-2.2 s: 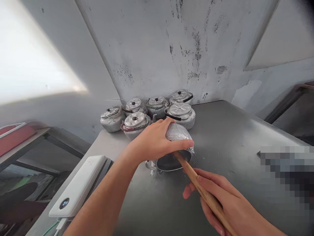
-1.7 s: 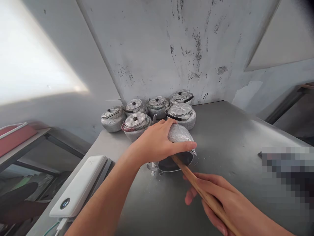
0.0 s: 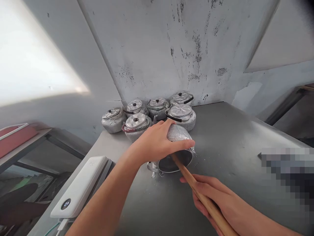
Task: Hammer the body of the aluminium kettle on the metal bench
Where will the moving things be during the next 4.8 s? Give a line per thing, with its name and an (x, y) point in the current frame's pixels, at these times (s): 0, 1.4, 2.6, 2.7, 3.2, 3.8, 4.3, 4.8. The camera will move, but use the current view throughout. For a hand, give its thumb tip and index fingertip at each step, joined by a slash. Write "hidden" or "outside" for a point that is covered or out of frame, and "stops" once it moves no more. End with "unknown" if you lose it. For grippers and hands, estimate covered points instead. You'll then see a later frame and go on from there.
right hand: (196, 181)/(188, 186) (194, 182)/(203, 206) (195, 182)/(190, 197) (195, 181)/(188, 190) (196, 175)/(187, 185) (194, 177)/(187, 186) (193, 178)/(191, 190) (194, 178)/(191, 188)

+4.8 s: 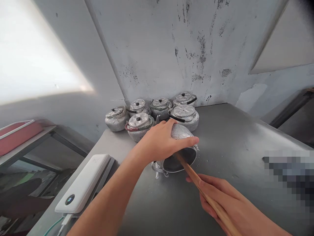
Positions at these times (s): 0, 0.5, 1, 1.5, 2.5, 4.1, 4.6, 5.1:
left hand: (200, 139)/(180, 127) (200, 138)/(179, 127) (199, 143)/(181, 126) (198, 143)/(181, 126) (200, 142)/(181, 126) (207, 148)/(185, 128) stops
right hand: (197, 179)/(194, 189) (200, 177)/(193, 186) (195, 181)/(188, 186) (197, 178)/(186, 187) (199, 178)/(193, 190) unknown

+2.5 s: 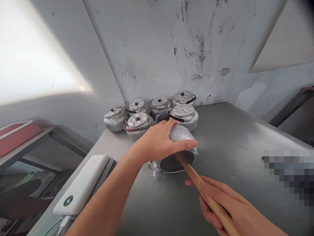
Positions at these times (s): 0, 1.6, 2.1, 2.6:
left hand: (199, 142)/(180, 125) (206, 148)/(184, 127) stops

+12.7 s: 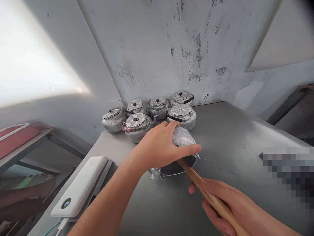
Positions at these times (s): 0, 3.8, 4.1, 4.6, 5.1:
lidless aluminium kettle: (179, 147) (161, 163) (166, 143) (173, 139) (181, 145)
left hand: (202, 147)/(182, 128) (167, 137)/(172, 140) (159, 127)/(161, 128) (164, 127)/(167, 120) (192, 142)/(179, 129)

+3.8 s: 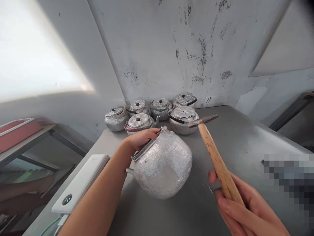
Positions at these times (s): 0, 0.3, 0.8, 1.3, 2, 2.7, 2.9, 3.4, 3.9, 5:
lidless aluminium kettle: (162, 164) (168, 144) (175, 140) (183, 147) (180, 148) (180, 149) (180, 145) (181, 145) stops
left hand: (169, 138)/(174, 141) (162, 127)/(164, 128) (167, 128)/(170, 121) (195, 144)/(182, 130) (198, 139)/(178, 124) (199, 143)/(182, 127) (195, 138)/(181, 125) (198, 138)/(179, 123) (199, 139)/(182, 123) (197, 142)/(183, 125)

